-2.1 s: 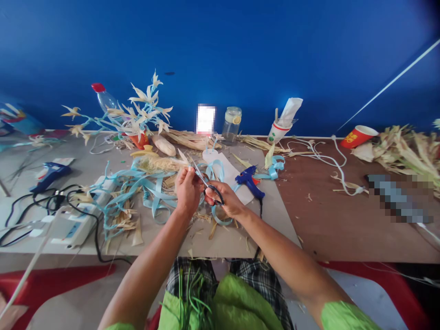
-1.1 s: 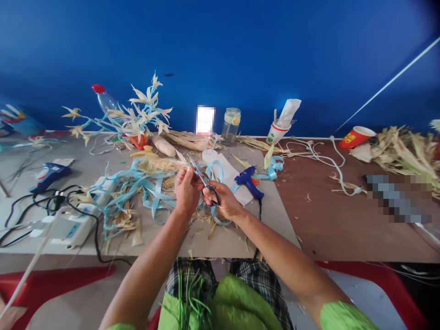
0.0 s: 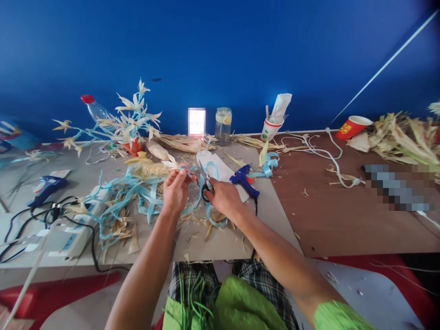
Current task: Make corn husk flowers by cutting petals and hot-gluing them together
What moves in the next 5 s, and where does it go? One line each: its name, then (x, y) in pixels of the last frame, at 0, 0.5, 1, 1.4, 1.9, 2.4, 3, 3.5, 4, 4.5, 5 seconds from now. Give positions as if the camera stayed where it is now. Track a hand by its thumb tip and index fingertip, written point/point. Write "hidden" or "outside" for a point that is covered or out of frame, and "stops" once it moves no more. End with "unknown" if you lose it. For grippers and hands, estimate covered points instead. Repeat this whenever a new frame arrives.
black-handled scissors: (206, 185) (204, 197) (208, 196) (202, 200) stops
corn husk flower: (172, 164) (173, 163) (180, 164) (179, 165) (186, 168) (191, 169) (195, 169) (195, 169) (198, 168) (186, 163) (184, 165)
left hand: (186, 170)/(185, 176) (189, 170)/(188, 175) (191, 171)/(191, 175) (190, 171)/(189, 176) (198, 177)/(199, 180) (199, 178)/(201, 180) (204, 177)/(202, 182) (204, 179)/(206, 180) (205, 178)/(204, 180) (196, 174)/(193, 177) (195, 174)/(193, 175)
right hand: (206, 192)/(209, 182) (202, 202)/(204, 187) (206, 195)/(207, 196) (211, 185)/(208, 185) (197, 181)/(198, 188) (202, 186)/(199, 190) (202, 187)/(202, 193) (204, 182)/(206, 192) (203, 185)/(207, 192) (224, 174)/(216, 172) (238, 170)/(239, 169)

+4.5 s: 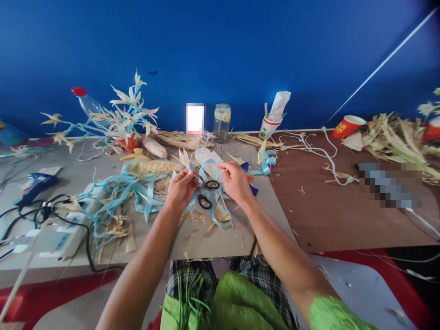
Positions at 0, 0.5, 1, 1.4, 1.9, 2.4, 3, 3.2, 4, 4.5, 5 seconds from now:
blue hot glue gun: (245, 174) (245, 174) (239, 176) (239, 176) (245, 170) (230, 181) (228, 184) (228, 184) (227, 184) (229, 184) (231, 184)
right hand: (223, 172)/(214, 170) (237, 168)/(238, 167) (237, 184)/(246, 172) (242, 184)/(246, 178) (243, 180)/(245, 176) (225, 191)/(222, 190) (222, 192)/(226, 198) (222, 193)/(225, 198) (220, 193)/(222, 200) (221, 193)/(223, 198) (223, 193)/(226, 199)

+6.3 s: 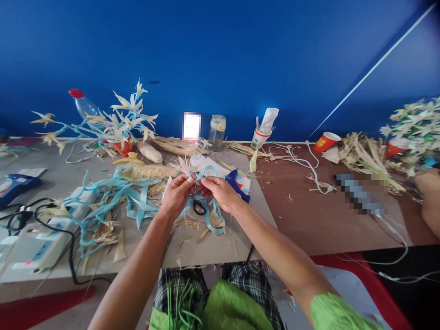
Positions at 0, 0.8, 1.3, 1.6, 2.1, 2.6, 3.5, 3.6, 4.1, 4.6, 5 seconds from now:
corn husk flower: (187, 170) (190, 171) (197, 173) (192, 172) (196, 174) (198, 172) (197, 175) (196, 174) (195, 175) (192, 175) (191, 176)
left hand: (194, 179)/(194, 179) (198, 181)/(198, 182) (204, 184)/(202, 185) (200, 182)/(200, 183) (204, 184)/(203, 185) (204, 183)/(201, 186) (202, 184)/(201, 184) (202, 184)/(200, 184) (197, 183)/(202, 181) (203, 182)/(200, 183) (203, 182)/(199, 183)
right hand: (200, 179)/(199, 187) (208, 178)/(204, 184) (198, 193)/(205, 194) (203, 190)/(202, 187) (202, 190)/(204, 192) (201, 186)/(205, 195) (199, 189)/(207, 198) (199, 190)/(206, 198) (198, 192)/(200, 200) (201, 188)/(205, 196) (204, 189)/(206, 192)

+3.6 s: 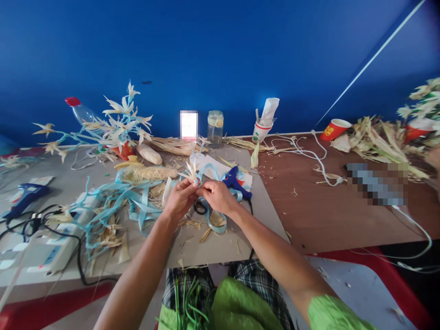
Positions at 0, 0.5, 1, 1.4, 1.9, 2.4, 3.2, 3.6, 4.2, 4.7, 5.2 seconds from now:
corn husk flower: (192, 174) (192, 175) (189, 175) (189, 177) (176, 177) (180, 175) (185, 179) (191, 177) (213, 142) (201, 145) (201, 147)
left hand: (199, 184)/(198, 184) (194, 184)/(199, 181) (199, 182)/(197, 183) (200, 183)/(197, 183) (190, 177)/(187, 184) (189, 178)/(188, 185) (193, 184)/(194, 184) (195, 183)/(195, 182) (191, 180)/(193, 180) (195, 179)/(197, 185) (197, 180)/(197, 186)
right hand: (197, 190)/(205, 198) (195, 192)/(198, 200) (200, 188)/(204, 196) (202, 188)/(205, 191) (203, 190)/(208, 194) (232, 188)/(237, 178) (214, 182)/(211, 183) (196, 187)/(196, 190) (209, 152)/(208, 154) (201, 152)/(201, 153) (201, 154)/(201, 156)

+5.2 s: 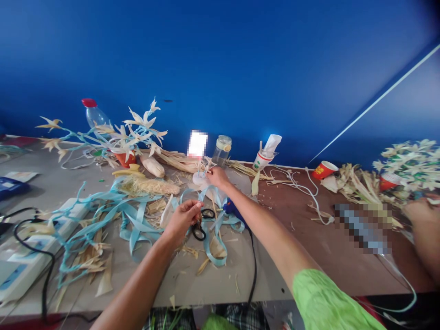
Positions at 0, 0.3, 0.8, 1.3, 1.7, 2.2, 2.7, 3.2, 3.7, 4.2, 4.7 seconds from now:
corn husk flower: (209, 166) (209, 166) (209, 166) (212, 167) (210, 162) (202, 184) (183, 183) (191, 187) (196, 194) (207, 201) (217, 209)
left hand: (205, 203)/(203, 208) (205, 203)/(203, 209) (201, 201)/(200, 201) (202, 202)/(198, 199) (201, 200)/(199, 200) (201, 203)/(201, 197) (189, 198)/(186, 194) (194, 201)/(189, 199) (199, 204)/(194, 202) (201, 206)/(200, 205) (205, 211)/(203, 205)
right hand: (206, 174)/(205, 176) (207, 174)/(205, 176) (215, 171)/(212, 168) (210, 173)/(208, 172) (208, 167)/(207, 168) (199, 194)/(203, 198) (220, 186)/(216, 186) (212, 200)/(212, 198) (213, 191)/(211, 190) (214, 191)/(207, 193) (213, 199)/(209, 211)

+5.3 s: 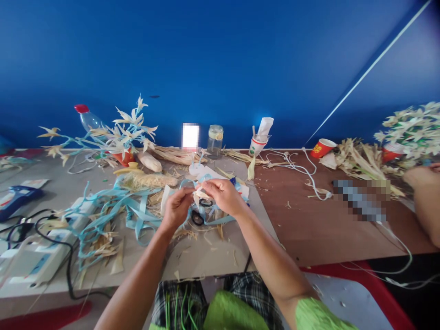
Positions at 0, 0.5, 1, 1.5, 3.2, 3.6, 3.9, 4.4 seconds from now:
corn husk flower: (199, 191) (198, 192) (199, 196) (201, 199) (199, 203) (195, 198) (199, 201) (200, 203)
left hand: (197, 196)/(197, 194) (195, 193)/(196, 196) (200, 200)/(200, 205) (199, 199)/(199, 201) (197, 207)/(199, 210) (196, 205)/(199, 211) (196, 206)/(199, 212) (197, 210)/(200, 216)
right hand: (200, 182)/(197, 192) (228, 167)/(217, 161) (203, 198)/(198, 183) (200, 192)/(203, 203) (203, 190)/(211, 200) (216, 174)/(209, 194) (203, 191)/(204, 211) (202, 191)/(206, 214)

